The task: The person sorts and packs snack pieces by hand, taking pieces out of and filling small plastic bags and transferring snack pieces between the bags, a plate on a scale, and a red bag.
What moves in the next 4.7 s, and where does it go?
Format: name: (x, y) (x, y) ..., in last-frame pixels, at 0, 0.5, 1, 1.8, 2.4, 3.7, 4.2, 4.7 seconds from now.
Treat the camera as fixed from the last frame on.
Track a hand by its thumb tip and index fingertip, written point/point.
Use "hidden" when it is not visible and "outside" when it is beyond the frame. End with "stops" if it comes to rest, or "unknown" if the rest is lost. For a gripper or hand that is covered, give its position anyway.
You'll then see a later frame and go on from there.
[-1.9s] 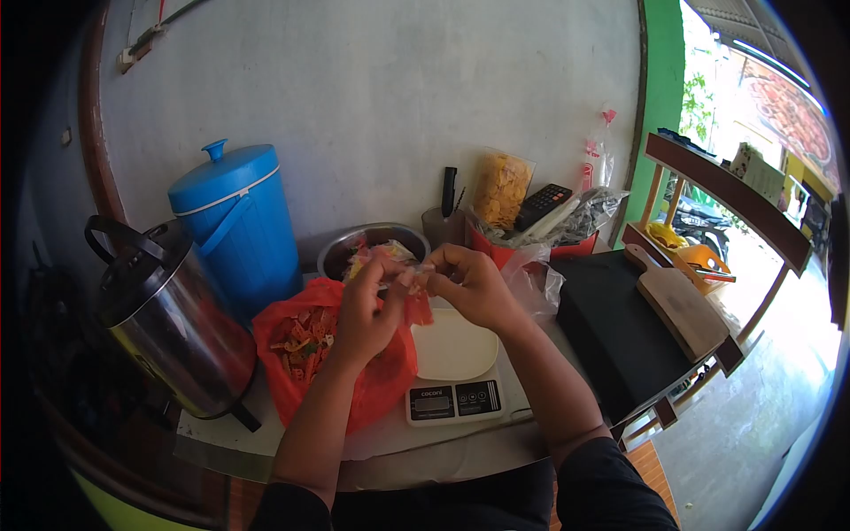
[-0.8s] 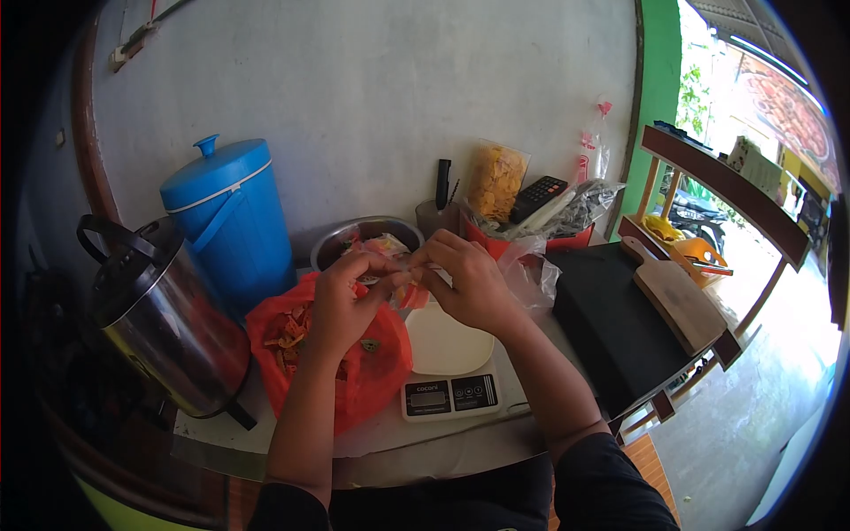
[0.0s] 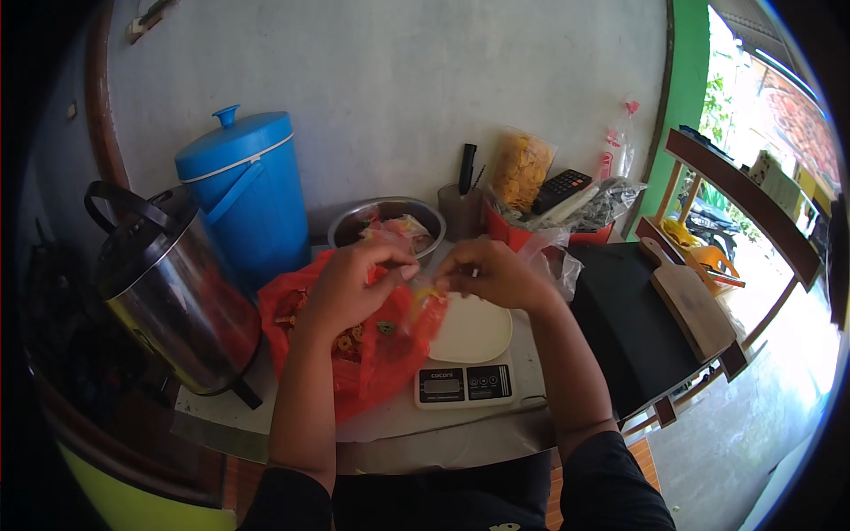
small clear zip bag of snacks: (426, 311) (393, 235) stops
small clear zip bag: hidden hidden hidden hidden (439, 216) (277, 253) stops
orange lattice snack stick: hidden hidden hidden hidden hidden hidden (395, 300) (472, 301)
orange lattice snack stick: hidden hidden hidden hidden hidden hidden (393, 305) (465, 308)
crumpled clear plastic bag: (551, 265) (551, 265) (525, 281) (526, 272) (505, 272) stops
left hand: (411, 274)/(410, 259) (303, 215)/(301, 204) (317, 218)/(311, 204) (321, 220)/(316, 210) (407, 242)/(411, 227) (273, 235)/(255, 213) stops
right hand: (445, 285)/(444, 282) (515, 229)/(510, 216) (513, 302)/(512, 268) (537, 233)/(542, 223) (472, 231)/(472, 195) (330, 344)/(321, 339) (411, 301)/(412, 289) (456, 285)/(457, 275)

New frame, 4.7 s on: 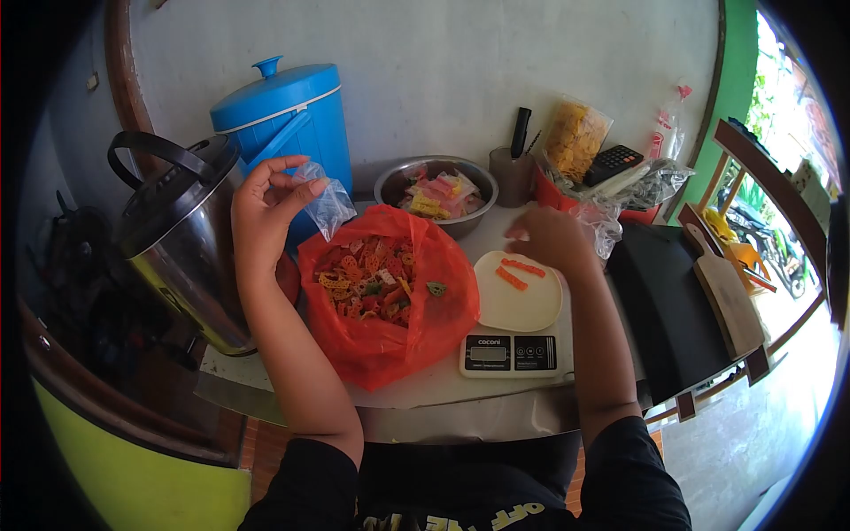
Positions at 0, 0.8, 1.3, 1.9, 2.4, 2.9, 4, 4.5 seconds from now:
small clear zip bag: (328, 203) (333, 196) (346, 197) (345, 194) (390, 200) (484, 235) (458, 214) (466, 220)
orange lattice snack stick: (523, 267) (523, 267) (523, 267) (523, 267) (523, 267) (523, 267) (523, 267) (518, 283)
orange lattice snack stick: hidden hidden hidden hidden (496, 261) (544, 296) stops
left hand: (322, 184)/(304, 162) (334, 183)/(318, 161) (350, 182)/(335, 163) (345, 180)/(331, 157) (393, 177)/(389, 157) (487, 233)/(484, 195) (464, 201)/(461, 185) (471, 206)/(467, 195)
right hand: (512, 249)/(513, 239) (360, 292)/(354, 282) (518, 252)/(510, 229) (375, 302)/(364, 298) (513, 261)/(508, 251) (517, 220)/(506, 199) (517, 233)/(513, 217) (513, 287)/(499, 268)

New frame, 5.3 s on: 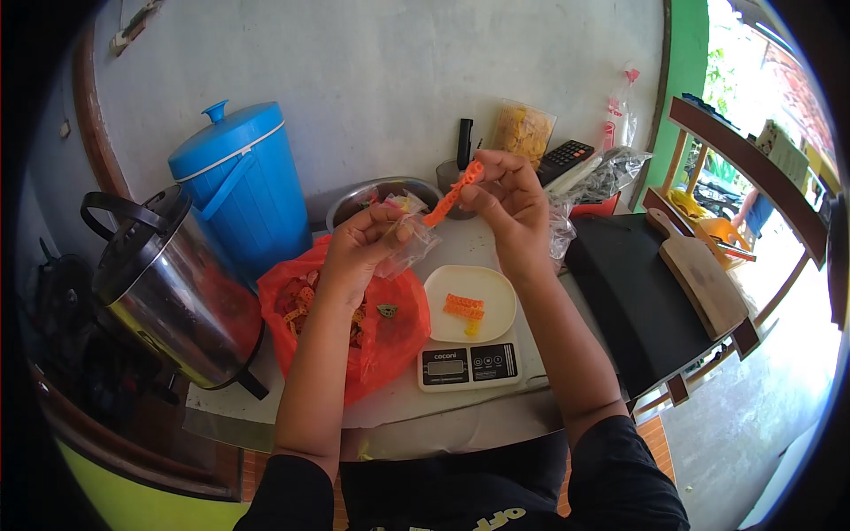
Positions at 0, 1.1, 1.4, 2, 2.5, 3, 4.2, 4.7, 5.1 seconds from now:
small clear zip bag: (409, 247) (413, 244) (415, 248) (387, 242) (402, 247) (413, 251) (404, 245) (410, 254) (410, 255)
orange lattice snack stick: (453, 194) (421, 249) (425, 252) (394, 250) (400, 259) (416, 264) (401, 260) (411, 265) (410, 266)
orange lattice snack stick: (465, 303) (465, 303) (465, 303) (465, 303) (453, 236) (436, 215) hidden hidden hidden
orange lattice snack stick: (464, 312) (464, 312) (464, 312) (464, 312) (464, 312) (464, 312) (462, 199) (451, 206) (445, 217)
left hand: (405, 230)/(403, 216) (402, 221)/(397, 207) (409, 228)/(405, 221) (395, 226)/(377, 211) (407, 234)/(391, 212) (417, 239)/(409, 216) (408, 232)/(396, 207) (410, 235)/(405, 213) (405, 230)/(404, 220)
right hand: (468, 192)/(477, 157) (447, 228)/(443, 212) (459, 234)/(443, 222) (458, 301)/(452, 282) (456, 248)/(440, 226) (437, 223)/(437, 198) (463, 191)/(462, 170) (451, 203)/(454, 177) (443, 213)/(444, 185)

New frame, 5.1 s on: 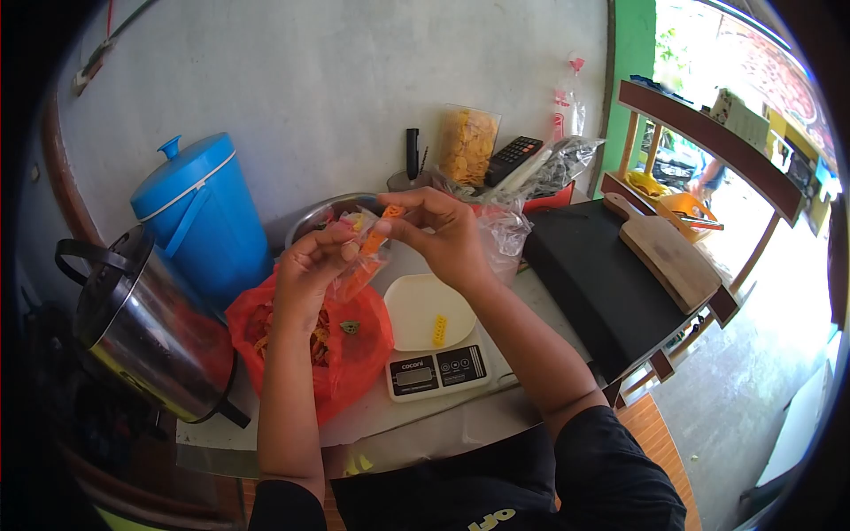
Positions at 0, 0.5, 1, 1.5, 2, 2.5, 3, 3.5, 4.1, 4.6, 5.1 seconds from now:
small clear zip bag: (359, 271) (366, 271) (349, 269) (366, 261) (330, 261) (353, 270) (361, 280) (365, 282) (362, 267) (365, 263) (369, 268)
orange lattice snack stick: (380, 231) (381, 225) (347, 261) (364, 260) hidden hidden hidden hidden hidden hidden hidden
yellow lattice snack stick: (440, 331) (440, 331) (440, 331) (440, 331) (437, 336) (403, 219) (372, 256) (372, 254) (359, 261) (358, 259) (354, 270)
left hand: (350, 248)/(350, 237) (355, 242)/(355, 240) (338, 231)/(337, 236) (350, 242)/(355, 235) (335, 245)/(324, 235) (346, 248)/(340, 238) (361, 261)/(353, 243) (358, 254)/(360, 245) (359, 244)/(360, 242) (356, 237)/(356, 241) (356, 235)/(363, 233)
right hand: (383, 227)/(382, 199) (377, 231)/(381, 208) (369, 246)/(369, 236) (377, 242)/(374, 222) (433, 336)/(439, 317) (410, 212)/(397, 191) (388, 256)/(388, 241) (399, 244)/(397, 217) (383, 257)/(380, 230) (395, 245)/(391, 215) (388, 239)/(387, 207)

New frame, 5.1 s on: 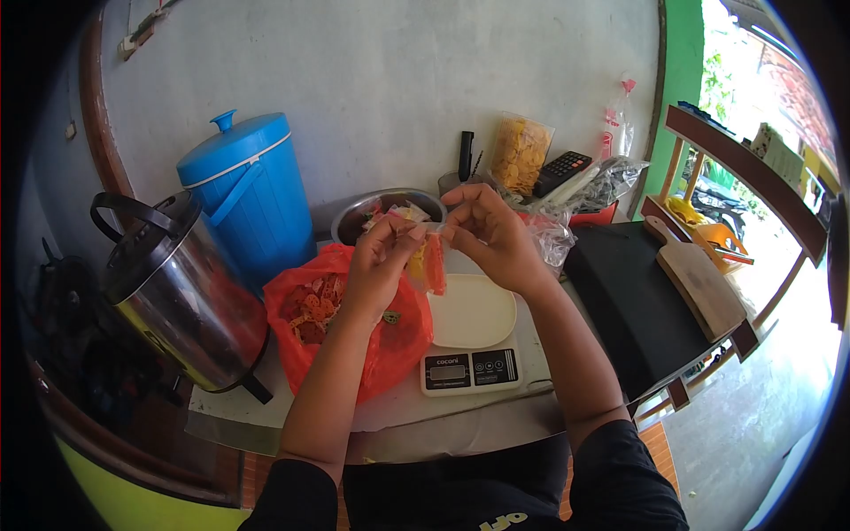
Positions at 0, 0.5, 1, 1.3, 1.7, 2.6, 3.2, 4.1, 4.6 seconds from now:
small clear zip bag: (426, 260) (424, 264) (417, 263) (413, 261) (417, 257) (419, 261) (412, 245) (414, 247) (417, 251)
left hand: (418, 226)/(424, 226) (427, 235)/(425, 235) (425, 235)/(423, 236) (424, 235)/(416, 238) (412, 230)/(411, 228) (412, 229)/(413, 240) (426, 239)/(410, 214) (423, 235)/(392, 207) (418, 240)/(390, 212)
right hand: (448, 234)/(450, 203) (443, 240)/(444, 204) (440, 242)/(442, 221) (434, 242)/(441, 220) (440, 233)/(450, 209) (445, 255)/(432, 213) (443, 232)/(448, 225) (444, 241)/(451, 228) (439, 248)/(444, 239)

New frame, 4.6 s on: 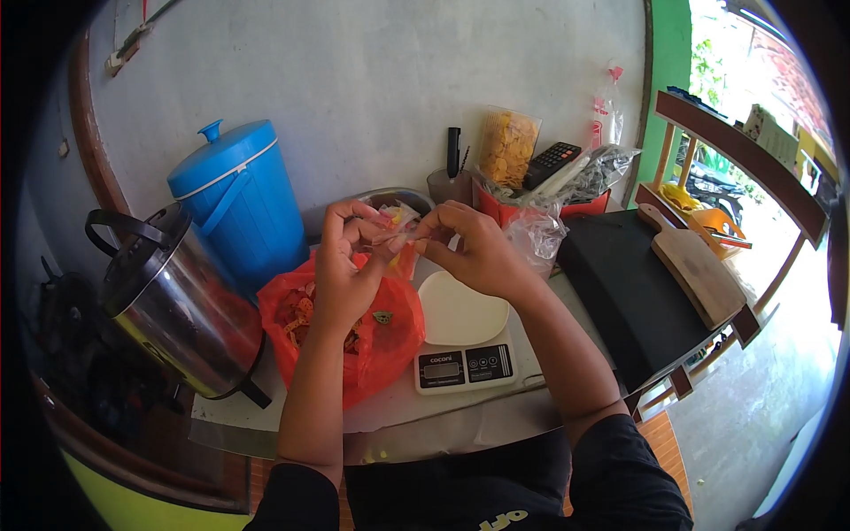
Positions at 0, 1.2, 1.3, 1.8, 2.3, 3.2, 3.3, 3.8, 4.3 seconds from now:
small clear zip bag: (400, 251) (398, 253) (397, 252) (404, 257) (398, 266) (403, 265) (405, 264) (381, 269) (377, 233)
yellow lattice snack stick: hidden (391, 252) (391, 251) (401, 257) (392, 266) (400, 260) (400, 258) (374, 266) hidden
left hand: (400, 240)/(371, 213) (390, 232)/(383, 227) (387, 232)/(379, 235) (400, 243)/(392, 240) (392, 239)/(391, 235) (401, 238)/(394, 235) (399, 237)/(392, 234) (372, 239)/(368, 235) (271, 223)/(269, 210)
right hand: (421, 246)/(426, 237) (424, 243)/(431, 232) (426, 244)/(428, 233) (425, 249)/(428, 237) (416, 251)/(421, 244) (416, 247)/(424, 235) (414, 246)/(422, 236) (399, 261)/(408, 255) (429, 230)/(426, 217)

